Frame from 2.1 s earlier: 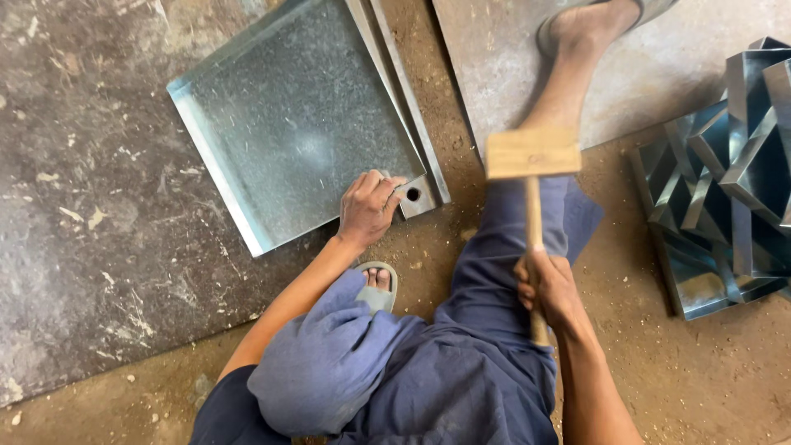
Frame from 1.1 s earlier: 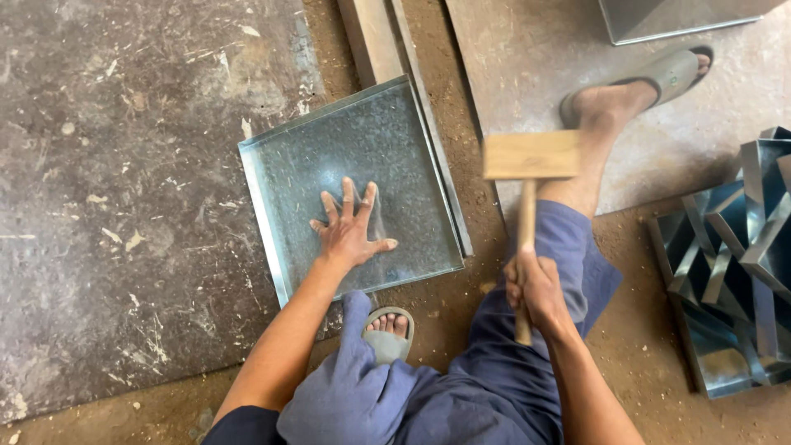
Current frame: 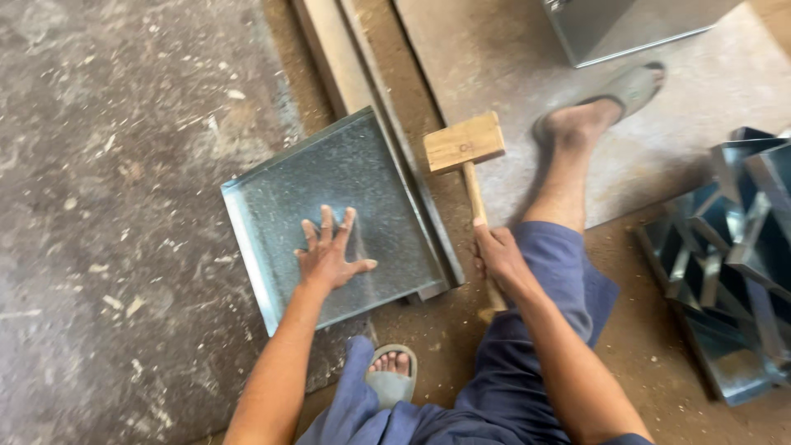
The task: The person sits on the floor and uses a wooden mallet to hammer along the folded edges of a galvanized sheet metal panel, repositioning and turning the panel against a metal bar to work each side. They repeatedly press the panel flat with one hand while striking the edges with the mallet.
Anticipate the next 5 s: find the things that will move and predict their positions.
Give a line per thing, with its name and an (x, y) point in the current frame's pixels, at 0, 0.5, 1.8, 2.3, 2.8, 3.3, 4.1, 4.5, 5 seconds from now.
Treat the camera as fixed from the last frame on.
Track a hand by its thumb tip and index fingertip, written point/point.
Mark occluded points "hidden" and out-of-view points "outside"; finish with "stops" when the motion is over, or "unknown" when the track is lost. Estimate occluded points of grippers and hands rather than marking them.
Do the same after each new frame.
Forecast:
galvanized sheet metal tray panel: (334, 220) (321, 220) (333, 222) (322, 226) (311, 208) (314, 226) (314, 246) (312, 251) (319, 253)
wooden mallet: (470, 171) (480, 197) (481, 204) (478, 207) (478, 207) (478, 207) (478, 207) (478, 207) (485, 209)
left hand: (376, 268)/(351, 209) (341, 295)/(347, 280) (286, 282)/(265, 271) (252, 275)/(241, 257) (277, 265)/(223, 183) (288, 265)/(251, 199) (285, 271)/(262, 212) (289, 271)/(267, 217) (296, 263)/(280, 214)
right hand: (475, 219)/(477, 251) (483, 244)/(499, 237) (467, 248)/(465, 246) (428, 252)/(433, 238) (405, 254)/(403, 239) (399, 255)/(405, 250) (414, 270)/(415, 266) (415, 273)/(416, 268) (471, 266)/(488, 264)

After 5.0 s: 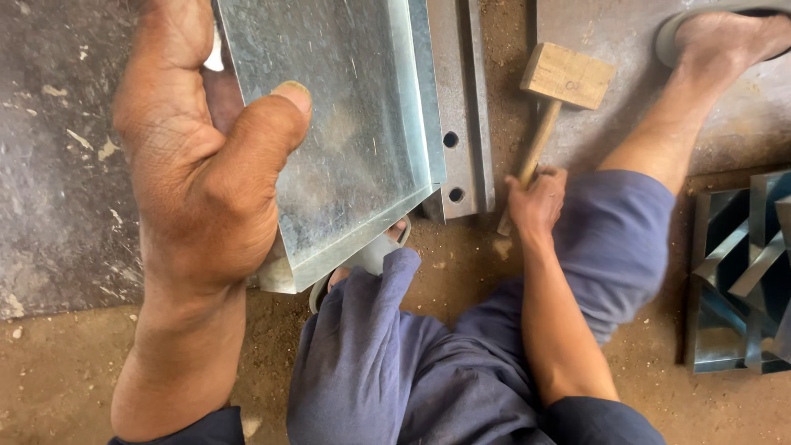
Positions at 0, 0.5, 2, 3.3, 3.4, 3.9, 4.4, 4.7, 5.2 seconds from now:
galvanized sheet metal tray panel: (340, 99) (352, 111) (359, 141) (327, 81) (326, 91) (298, 92) (271, 88) (272, 88) (264, 82)
wooden mallet: (555, 104) (525, 89) (491, 196) (500, 157) (610, 165) (497, 167) (462, 169) (536, 171) (480, 170)
left hand: (291, 109)/outside (315, 96)/(312, 14) (315, 119)/(317, 72) (257, 113)/outside (260, 117)/outside (176, 135)/outside (199, 110)/(155, 49) (174, 121)/(133, 61) (167, 116)/(123, 66)
right hand: (508, 175)/(530, 178) (474, 188)/(475, 192) (488, 278)/(484, 281) (490, 264)/(482, 279) (501, 257)/(491, 271) (483, 258)/(479, 279) (465, 250)/(472, 275) (487, 259)/(482, 276) (478, 258)/(476, 278)

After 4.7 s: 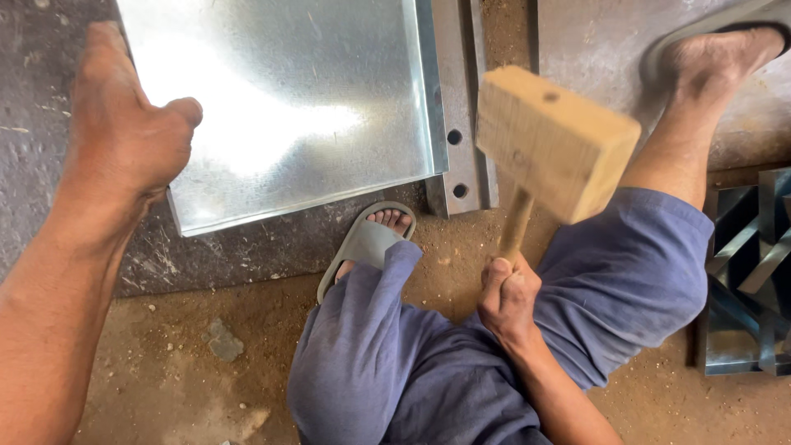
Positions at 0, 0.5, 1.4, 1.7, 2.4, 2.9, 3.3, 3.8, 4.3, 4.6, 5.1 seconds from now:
galvanized sheet metal tray panel: (284, 77) (278, 73) (288, 66) (295, 74) (302, 73) (296, 71) (294, 72) (293, 75) (290, 91) stops
wooden mallet: (544, 161) (488, 162) (472, 51) (484, 55) (486, 33) (488, 22) outside (463, 17) (523, 147) (652, 87) outside
left hand: (193, 107)/(157, 49) (187, 104)/(148, 56) (199, 134)/(163, 89) (190, 17)/outside (166, 5)/outside outside outside (166, 8)/outside (153, 26)/outside (168, 35)/outside (170, 39)/outside
right hand: (494, 251)/(489, 268) (486, 251)/(484, 271) (437, 153)/(453, 164) (437, 149)/(445, 156) (462, 137)/(469, 156) (484, 113)/(491, 139) (504, 85)/(490, 128) (475, 132)/(486, 166) (499, 221)/(502, 242) (515, 190)/(501, 201) (485, 113)/(479, 152)

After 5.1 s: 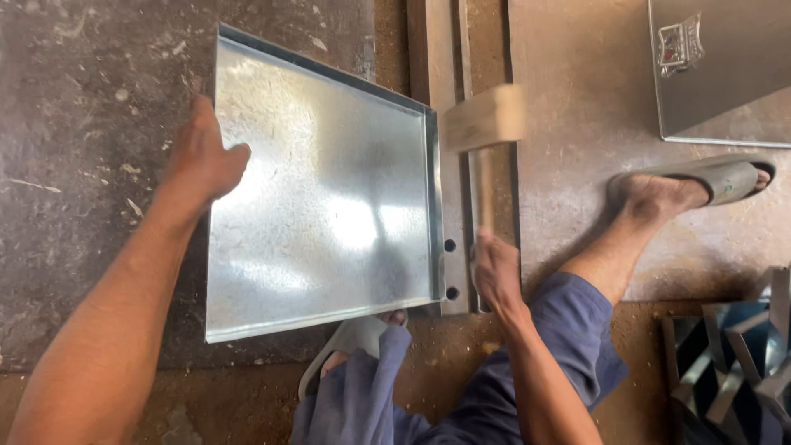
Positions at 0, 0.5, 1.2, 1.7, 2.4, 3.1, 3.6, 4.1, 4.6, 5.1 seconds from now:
galvanized sheet metal tray panel: (324, 192) (322, 198) (320, 198) (316, 205) (326, 196) (326, 186) (322, 179) (320, 185) (321, 185) (322, 191)
wooden mallet: (483, 142) (502, 129) (505, 128) (491, 178) (455, 226) (514, 232) (475, 282) (477, 274) (508, 241) (519, 186)
left hand: (242, 149)/(202, 102) (239, 156)/(210, 125) (239, 159)/(219, 132) (248, 167)/(226, 132) (246, 201)/(236, 176) (246, 241)/(234, 222) (247, 239)/(236, 215) (245, 240)/(237, 218) (242, 242)/(233, 220) (240, 245)/(229, 224)
right hand: (482, 233)/(476, 264) (485, 214)/(474, 235) (489, 194)/(473, 226) (487, 266)/(476, 296) (468, 299)/(476, 323) (488, 326)/(484, 345) (476, 365)/(470, 383) (478, 355)/(472, 379) (478, 317)/(474, 336) (483, 263)/(477, 285)

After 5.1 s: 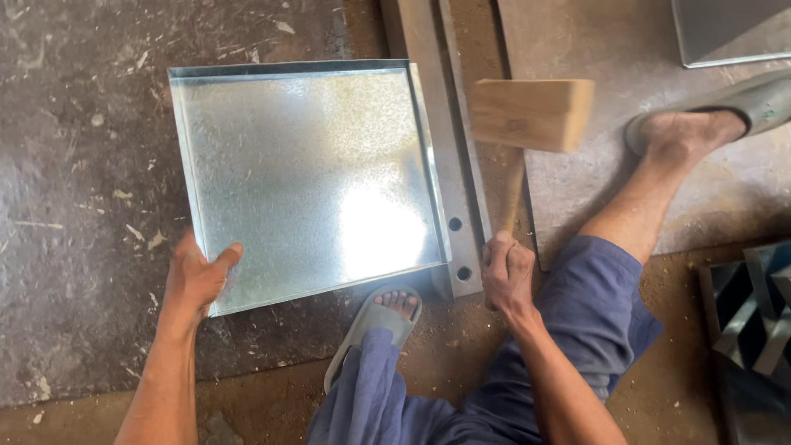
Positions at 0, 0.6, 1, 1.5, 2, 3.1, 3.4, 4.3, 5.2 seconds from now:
galvanized sheet metal tray panel: (311, 179) (312, 187) (315, 191) (316, 191) (314, 190) (334, 178) (331, 188) (329, 191) (329, 183)
wooden mallet: (523, 140) (497, 96) (460, 84) (457, 83) (464, 129) (491, 236) (497, 247) (572, 268) (552, 270)
left hand: (236, 249)/(223, 228) (237, 252)/(224, 235) (238, 250)/(222, 228) (241, 251)/(224, 227) (243, 254)/(230, 234) (307, 246)/(274, 220) (440, 185)/(414, 152) (432, 178)/(435, 176) (435, 178)/(437, 170)
right hand: (492, 231)/(490, 254) (477, 188)/(472, 222) (471, 164)/(468, 200) (471, 155)/(468, 190) (481, 207)/(481, 238) (496, 304)/(492, 336) (496, 324)/(493, 352) (526, 350)/(509, 360) (518, 346)/(499, 370)

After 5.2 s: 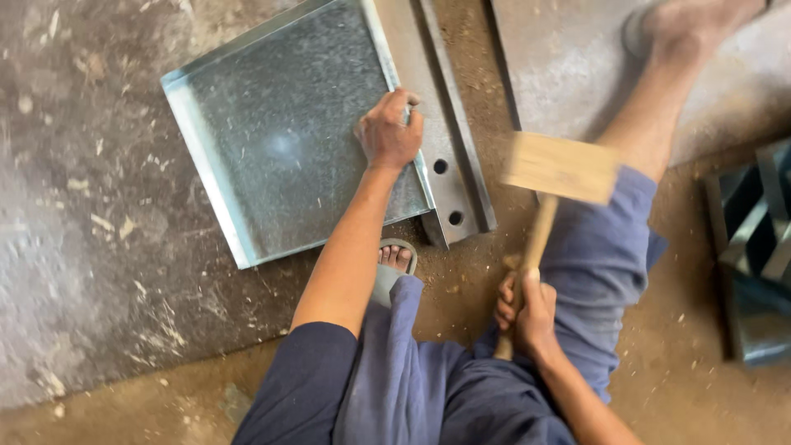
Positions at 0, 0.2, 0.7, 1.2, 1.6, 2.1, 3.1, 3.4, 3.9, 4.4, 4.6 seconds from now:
galvanized sheet metal tray panel: (297, 130) (298, 132) (302, 146) (302, 149) (304, 150) (302, 147) (303, 150) (292, 154) (294, 149) (301, 145) (304, 144)
wooden mallet: (552, 194) (487, 186) (451, 25) (437, 9) outside outside outside outside (486, 59) (581, 111) (489, 161)
left hand: (414, 108)/(415, 99) (418, 92)/(380, 48) (410, 97)/(380, 61) (410, 101)/(379, 64) (409, 100)/(380, 61) (408, 102)/(379, 67) (414, 104)/(382, 67) (403, 110)/(381, 87) (393, 117)/(367, 82) (388, 120)/(368, 85) (387, 126)/(370, 90)
right hand: (522, 278)/(504, 303) (502, 247)/(502, 280) (467, 97)/(464, 130) (462, 110)/(465, 147) (471, 84)/(462, 121) (471, 71)/(461, 98) (445, 93)/(458, 125) (487, 124)/(476, 156) (471, 161)/(473, 189) (510, 216)/(496, 240) (492, 242)/(488, 265)

